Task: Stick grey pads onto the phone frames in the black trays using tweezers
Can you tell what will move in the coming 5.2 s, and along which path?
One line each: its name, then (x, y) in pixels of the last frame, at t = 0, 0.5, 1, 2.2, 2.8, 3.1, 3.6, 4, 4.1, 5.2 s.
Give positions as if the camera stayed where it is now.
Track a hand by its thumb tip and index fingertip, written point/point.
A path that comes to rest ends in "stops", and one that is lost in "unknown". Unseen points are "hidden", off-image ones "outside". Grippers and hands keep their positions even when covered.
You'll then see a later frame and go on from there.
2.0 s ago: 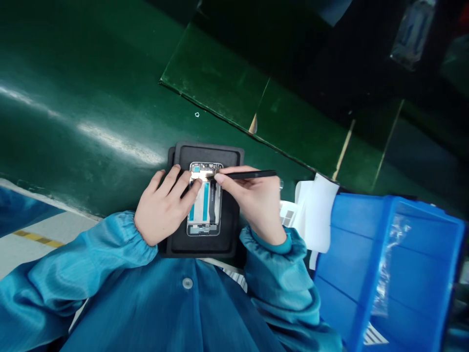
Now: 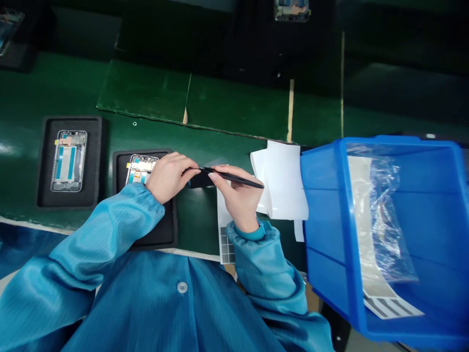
black tweezers: (233, 178) (228, 179) (205, 170) (162, 161) (163, 163) (161, 164) (268, 207) (258, 238) (258, 239) (273, 248)
left hand: (199, 169)/(197, 171) (195, 170)/(193, 172) (142, 181)/(143, 164) (139, 190)/(138, 177) (140, 189)/(139, 174) (143, 190)/(144, 173) (172, 195)/(175, 184) (223, 216)/(228, 203) (222, 217)/(229, 203) (223, 213)/(230, 203)
right hand: (211, 174)/(215, 169) (204, 174)/(208, 170) (179, 171)/(186, 167) (143, 166)/(149, 166) (145, 166)/(150, 167) (144, 166)/(150, 166) (239, 198)/(247, 196) (236, 233)/(238, 230) (237, 234)/(238, 231) (244, 241)/(249, 239)

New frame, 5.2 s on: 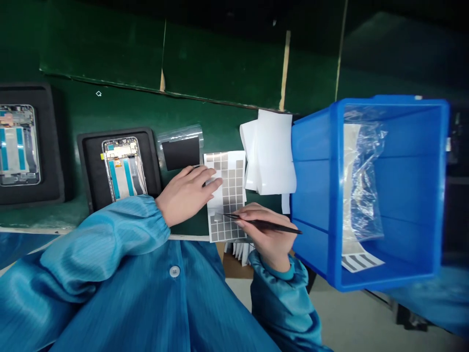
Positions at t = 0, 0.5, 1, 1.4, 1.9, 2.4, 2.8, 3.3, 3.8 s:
black tweezers: (262, 224) (211, 207) (172, 191) (141, 157) (140, 157) (140, 157) (141, 157) (166, 168) (182, 193)
left hand: (210, 193)/(218, 182) (165, 207)/(167, 211) (121, 194)/(125, 187) (129, 205)/(129, 199) (125, 200)/(125, 194) (120, 196)/(121, 190) (116, 182)/(117, 164) (117, 186)/(123, 168) (88, 191)/(73, 165)
right hand: (232, 219)/(238, 217) (186, 211)/(188, 204) (151, 192)/(154, 190) (121, 160)/(127, 161) (120, 160)/(125, 160) (121, 159)/(126, 160) (122, 160)/(127, 159) (146, 167)/(152, 164) (160, 195)/(166, 190)

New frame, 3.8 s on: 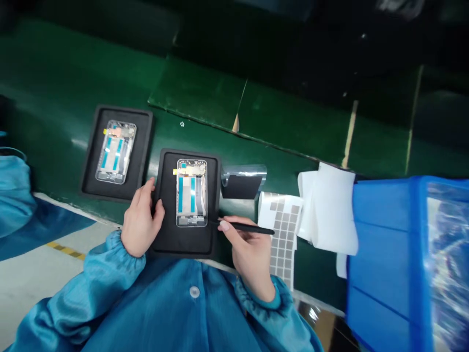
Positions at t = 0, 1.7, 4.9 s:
black tray with phone frame: hidden outside (227, 67)
left hand: (158, 201)/(155, 177) (289, 105)/(287, 91) unknown

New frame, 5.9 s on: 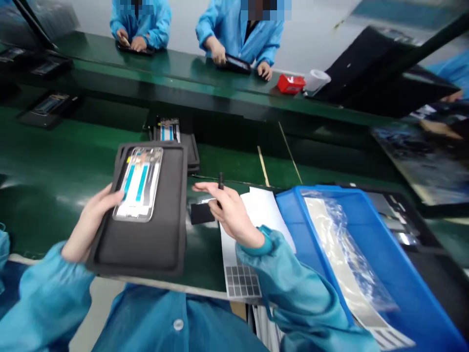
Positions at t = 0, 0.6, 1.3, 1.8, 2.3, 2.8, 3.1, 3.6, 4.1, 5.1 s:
black tweezers: (221, 188) (250, 232) (244, 224) (242, 224) (246, 221) (185, 221) (177, 216) (183, 212) (223, 215) (249, 207)
black tray with phone frame: (143, 207) (163, 247) (163, 247) (163, 247) (163, 247) (163, 247) (163, 247) (163, 247) (157, 243) (171, 105)
black pad sheet on clear film: (202, 211) (202, 211) (211, 219) (209, 217) (204, 208) (204, 202) stops
left hand: (134, 191)/(133, 185) (193, 209)/(194, 197) (210, 211)/(207, 212) (208, 212)/(207, 213) (192, 225)/(188, 207) (163, 269)/(160, 261) (153, 246)/(152, 233) (147, 233)/(143, 219) (134, 219)/(125, 227) (164, 94)/(165, 101)
right hand: (216, 190)/(206, 192) (232, 231)/(229, 227) (225, 218)/(227, 213) (222, 218)/(225, 214) (222, 217)/(230, 215) (167, 223)/(173, 222) (161, 218)/(166, 218) (166, 215)/(172, 213) (210, 212)/(216, 213) (235, 203)/(239, 207)

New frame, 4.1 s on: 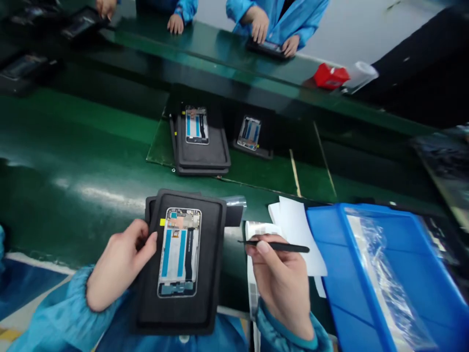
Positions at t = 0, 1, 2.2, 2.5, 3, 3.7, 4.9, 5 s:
black tweezers: (275, 246) (301, 234) (207, 210) (207, 210) (206, 212) (327, 283) (295, 313) (296, 314)
black tray with phone frame: (181, 262) (198, 89) (193, 93) (193, 93) (193, 93) (193, 93) hidden hidden
left hand: (155, 233)/(143, 241) (193, 75)/(192, 84) (179, 230)/(179, 217) (179, 230)/(178, 217) (181, 236)/(182, 219) (217, 246)/(221, 226) (256, 281)/(266, 259) (256, 281)/(266, 259)
right hand: (258, 240)/(260, 239) (282, 226)/(283, 230) (188, 214)/(192, 214) (187, 214)/(191, 215) (188, 214)/(191, 216) (294, 268)/(298, 265) (273, 304)/(273, 299) (273, 304)/(273, 299)

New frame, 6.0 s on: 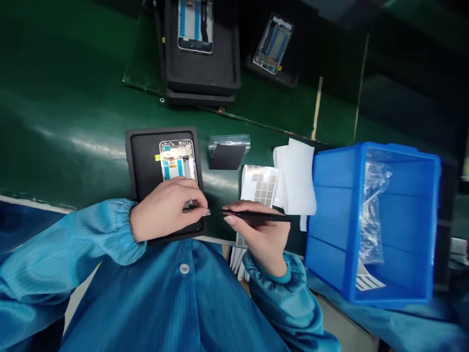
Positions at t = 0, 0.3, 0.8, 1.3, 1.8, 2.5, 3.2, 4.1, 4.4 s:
black tweezers: (255, 215) (235, 206) (210, 159) (206, 158) (206, 160) (240, 184) (288, 213) (322, 199) (297, 173)
black tray with phone frame: (166, 184) (166, 184) (166, 184) (166, 184) (166, 184) (166, 184) (54, 136) (99, 137) (99, 137)
left hand: (203, 207)/(203, 212) (186, 199)/(190, 199) (165, 178)/(165, 165) (164, 177)/(164, 165) (167, 179)/(171, 162) (154, 176)/(150, 153) (25, 109)/outside (219, 150)/(219, 136) (227, 149)/(223, 146)
right hand: (224, 214)/(230, 208) (207, 204)/(213, 202) (184, 160)/(190, 160) (182, 159)/(186, 158) (181, 160)/(186, 159) (213, 181)/(219, 177) (265, 208)/(269, 203) (293, 193)/(295, 189) (272, 169)/(274, 163)

